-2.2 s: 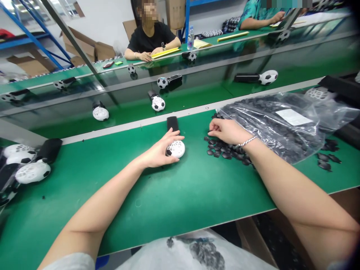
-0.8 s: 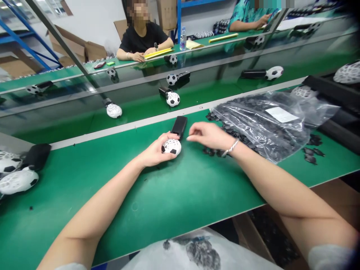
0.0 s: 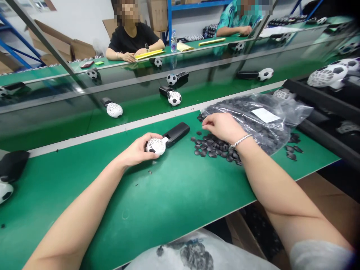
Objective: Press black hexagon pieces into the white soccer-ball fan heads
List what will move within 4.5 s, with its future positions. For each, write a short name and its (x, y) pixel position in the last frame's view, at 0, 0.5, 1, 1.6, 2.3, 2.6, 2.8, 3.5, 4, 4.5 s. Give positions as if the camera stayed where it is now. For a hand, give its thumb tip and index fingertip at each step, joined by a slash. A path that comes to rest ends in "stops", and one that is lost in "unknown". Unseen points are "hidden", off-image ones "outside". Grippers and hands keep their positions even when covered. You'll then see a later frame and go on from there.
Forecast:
soccer-ball fan with black handle: (160, 145) (158, 149) (159, 152) (158, 150) (142, 140) (132, 118) (126, 104) stops
soccer-ball fan with black handle: (114, 109) (114, 109) (114, 109) (114, 109) (114, 109) (114, 109) (114, 109) (159, 104) (163, 144) (159, 145)
black hexagon piece: hidden (196, 125) (175, 146) (166, 153) hidden hidden hidden hidden hidden hidden
black hexagon piece: hidden hidden hidden hidden hidden hidden hidden hidden (185, 138) (171, 150)
left hand: (159, 156)/(162, 138) (158, 160)/(164, 142) (160, 162)/(166, 143) (166, 160)/(166, 142) (150, 147)/(149, 133) unknown
right hand: (205, 125)/(204, 126) (196, 127)/(195, 129) (179, 146)/(175, 146) (168, 154)/(168, 154) (179, 138)/(182, 134) (200, 134)/(199, 128) (203, 133)/(198, 131) (196, 137)/(193, 137) (186, 139)/(184, 141) (174, 149)/(174, 150)

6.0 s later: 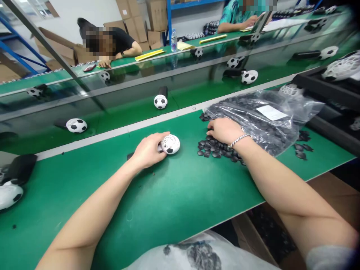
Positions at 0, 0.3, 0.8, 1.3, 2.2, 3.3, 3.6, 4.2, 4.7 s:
soccer-ball fan with black handle: (169, 145) (165, 144) (165, 144) (164, 143) (155, 139) (164, 146) stops
left hand: (165, 151)/(170, 134) (156, 148)/(169, 133) (156, 147)/(170, 134) (174, 154)/(170, 133) (165, 148)/(159, 129) (173, 159)/(175, 143) (174, 158)/(176, 143) (174, 160)/(172, 139) (167, 157)/(170, 139)
right hand: (208, 131)/(210, 130) (210, 129)/(208, 130) (178, 148)/(179, 149) (172, 148)/(175, 149) (173, 156)/(173, 155) (172, 154)/(176, 154) (171, 154)/(177, 152) (210, 126)/(212, 126) (209, 121)/(211, 122)

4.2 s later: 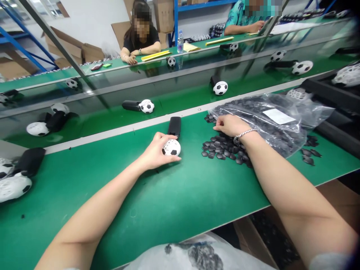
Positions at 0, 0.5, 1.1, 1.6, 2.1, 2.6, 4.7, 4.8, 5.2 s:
soccer-ball fan with black handle: (173, 145) (170, 144) (166, 148) (167, 144) (166, 144) (167, 144) (153, 100) stops
soccer-ball fan with black handle: (58, 114) (58, 114) (58, 114) (58, 114) (58, 114) (58, 114) (129, 100) (136, 109) (150, 135)
black hexagon piece: hidden (213, 120) (194, 131) (179, 143) (174, 148) (174, 147) hidden hidden hidden
left hand: (179, 160)/(177, 139) (172, 156)/(175, 139) (168, 159)/(175, 138) (174, 152)/(171, 136) (176, 153)/(173, 137) (175, 151)/(173, 136) (124, 107)/(125, 105) (127, 119)/(132, 116) (152, 155)/(145, 133)
right hand: (215, 128)/(217, 128) (214, 123)/(216, 123) (195, 132)/(194, 131) (183, 143)/(180, 146) (176, 149)/(177, 150) (175, 147)/(177, 148) (209, 133)/(208, 137) (208, 132)/(206, 136) (201, 134)/(199, 136)

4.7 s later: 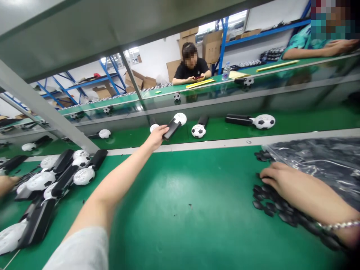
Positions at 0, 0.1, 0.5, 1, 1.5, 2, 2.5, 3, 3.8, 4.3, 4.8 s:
soccer-ball fan with black handle: (175, 124) (183, 136) (195, 166) (137, 157) (116, 166) stops
soccer-ball fan with black handle: (154, 127) (154, 127) (154, 127) (154, 127) (154, 127) (195, 127) (223, 179) (221, 183) (225, 184) stops
black hexagon piece: hidden hidden hidden hidden hidden (250, 162) (238, 173) (222, 189) (220, 188) hidden hidden
left hand: (169, 128)/(170, 126) (171, 140)/(175, 137) (189, 182)/(185, 157) (132, 171)/(131, 158) (156, 137)/(163, 122) (175, 133)/(181, 123) (212, 188)/(215, 163) (221, 196)/(215, 165) (221, 193)/(219, 168) (198, 178)/(213, 163) (199, 177)/(218, 165)
right hand: (265, 175)/(263, 180) (264, 174)/(259, 178) (253, 174)/(248, 175) (253, 174)/(252, 178) (253, 170)/(245, 169) (253, 164)/(251, 167) (239, 175)/(240, 175) (225, 189)/(227, 191) (221, 192)/(225, 175) (254, 177)/(256, 179) (254, 185)/(248, 186)

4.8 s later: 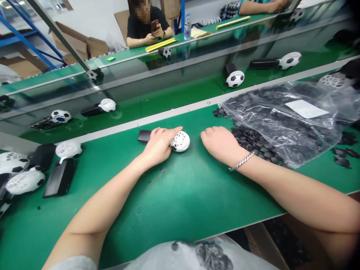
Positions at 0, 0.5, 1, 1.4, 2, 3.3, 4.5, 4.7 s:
black hexagon piece: hidden (191, 140) (188, 144) (189, 144) (184, 145) hidden hidden hidden
black hexagon piece: hidden hidden hidden hidden hidden (215, 131) (189, 142) (188, 140)
left hand: (167, 145)/(182, 129) (168, 143)/(182, 129) (172, 149)/(183, 128) (178, 152)/(183, 128) (186, 150)/(183, 130) (186, 152)/(183, 131) (181, 156)/(186, 135) (182, 156)/(187, 136)
right hand: (211, 138)/(207, 141) (192, 143)/(186, 141) (190, 144)/(190, 143) (192, 144)/(190, 144) (186, 146)/(189, 146) (218, 132)/(216, 130) (192, 145)/(190, 145) (194, 142)/(186, 142)

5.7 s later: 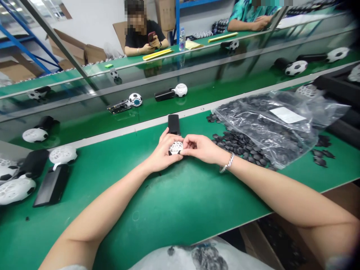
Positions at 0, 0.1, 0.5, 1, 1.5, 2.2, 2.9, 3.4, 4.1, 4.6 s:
soccer-ball fan with black handle: (175, 145) (177, 145) (175, 145) (177, 147) (177, 144) (179, 144) (136, 107) (137, 110) (147, 105) (147, 105)
soccer-ball fan with black handle: (175, 92) (175, 92) (175, 92) (175, 92) (175, 92) (175, 92) (206, 78) (202, 80) (192, 86) (157, 165)
soccer-ball fan with black handle: (37, 133) (37, 133) (37, 133) (37, 133) (37, 133) (37, 133) (37, 133) (37, 133) (80, 122) (53, 181)
black hexagon piece: hidden hidden (211, 134) (183, 150) (180, 149) (179, 148) hidden hidden hidden hidden
left hand: (183, 156)/(186, 143) (182, 157)/(185, 143) (176, 157)/(181, 138) (177, 157)/(182, 140) (181, 153)/(180, 139) (180, 154)/(181, 142) (142, 115)/(136, 106) (141, 112)/(130, 102) (102, 133)/(93, 121) (141, 173)/(147, 157)
right hand: (182, 151)/(187, 150) (192, 144)/(195, 143) (211, 135)/(210, 135) (186, 151)/(184, 152) (183, 148)/(183, 149) (179, 148)/(183, 150) (191, 88)/(194, 83) (194, 89)/(202, 86) (201, 111)/(204, 108) (173, 215)/(168, 206)

